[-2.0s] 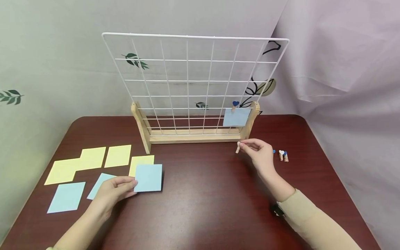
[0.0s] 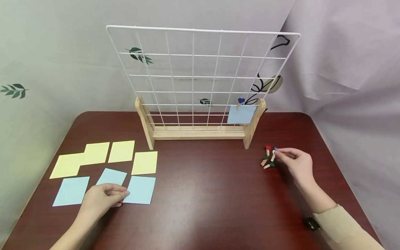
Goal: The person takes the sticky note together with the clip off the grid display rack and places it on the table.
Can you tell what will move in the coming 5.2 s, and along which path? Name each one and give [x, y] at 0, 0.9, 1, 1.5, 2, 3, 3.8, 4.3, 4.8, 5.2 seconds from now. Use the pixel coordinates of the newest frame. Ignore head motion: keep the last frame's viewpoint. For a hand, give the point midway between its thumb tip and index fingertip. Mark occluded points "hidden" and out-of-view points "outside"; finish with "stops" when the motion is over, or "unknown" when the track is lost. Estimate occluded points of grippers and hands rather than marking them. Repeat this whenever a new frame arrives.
white heart wooden clip: [274, 156] [281, 167] stops
left hand: [121, 195] [118, 196] [117, 196] [117, 192] [126, 180] [166, 162] [184, 153] [192, 151] [201, 148] [209, 144]
right hand: [274, 153] [282, 163] [283, 163] [281, 164] [284, 160] [275, 155] [264, 149] [259, 144] [258, 137] [256, 131]

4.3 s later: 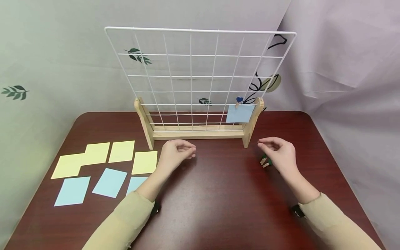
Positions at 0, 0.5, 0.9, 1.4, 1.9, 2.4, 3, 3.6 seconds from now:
left hand: [192, 150] [200, 147] [208, 143] [214, 136] [221, 127] [223, 122] [224, 118] unknown
right hand: [258, 143] [257, 136] [254, 130] [249, 121] [245, 113] [242, 103] [239, 99] unknown

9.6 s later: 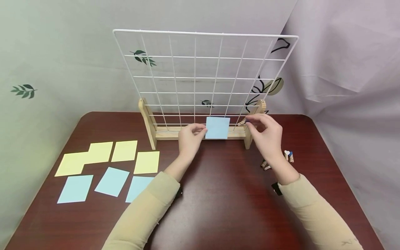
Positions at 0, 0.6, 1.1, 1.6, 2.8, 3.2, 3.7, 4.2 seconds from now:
light blue sticky note: [217, 128] [205, 132] [192, 135] [184, 139] [177, 154] [177, 160] [175, 162] hidden
dark blue heart wooden clip: [242, 122] [249, 130] [256, 136] [261, 142] [268, 154] [271, 157] [271, 167] hidden
left hand: [204, 128] [191, 132] [177, 136] [169, 140] [161, 156] [162, 161] [160, 163] unknown
right hand: [246, 119] [252, 127] [259, 133] [265, 140] [272, 152] [275, 155] [274, 165] unknown

